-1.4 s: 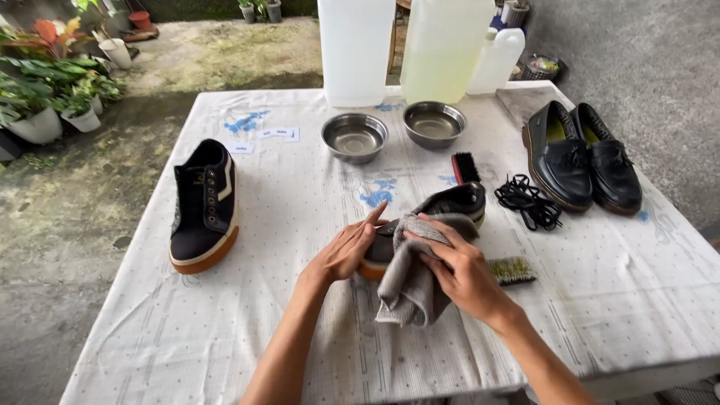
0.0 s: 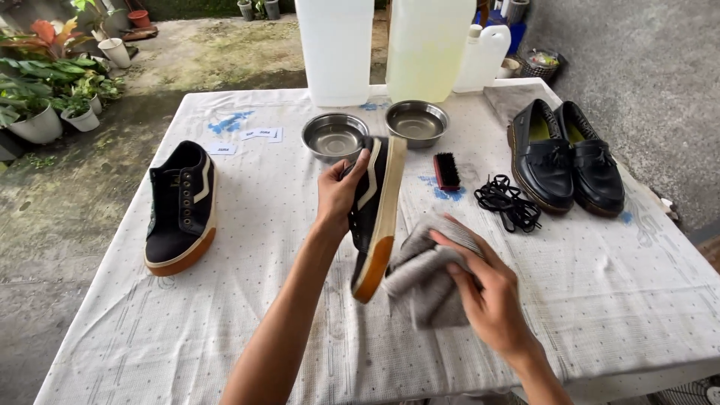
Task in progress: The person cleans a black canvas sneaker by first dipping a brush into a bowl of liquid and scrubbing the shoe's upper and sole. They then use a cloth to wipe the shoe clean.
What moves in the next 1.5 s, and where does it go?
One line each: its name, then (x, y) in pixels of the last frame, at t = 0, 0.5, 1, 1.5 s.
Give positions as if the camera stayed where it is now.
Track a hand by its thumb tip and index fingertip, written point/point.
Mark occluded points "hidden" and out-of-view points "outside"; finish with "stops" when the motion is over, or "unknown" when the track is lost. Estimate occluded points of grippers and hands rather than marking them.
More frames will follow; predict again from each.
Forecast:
black canvas sneaker with gum sole: (376, 216) (359, 224) (367, 230) (367, 221)
grey cloth: (433, 273) (375, 264) (382, 301) (370, 251)
left hand: (367, 152)/(345, 182) (377, 199)/(363, 153) (383, 198)/(384, 178) (386, 199)/(382, 179)
right hand: (450, 263)/(437, 233) (371, 273)/(364, 242) (396, 332)/(383, 329) (365, 250)/(361, 235)

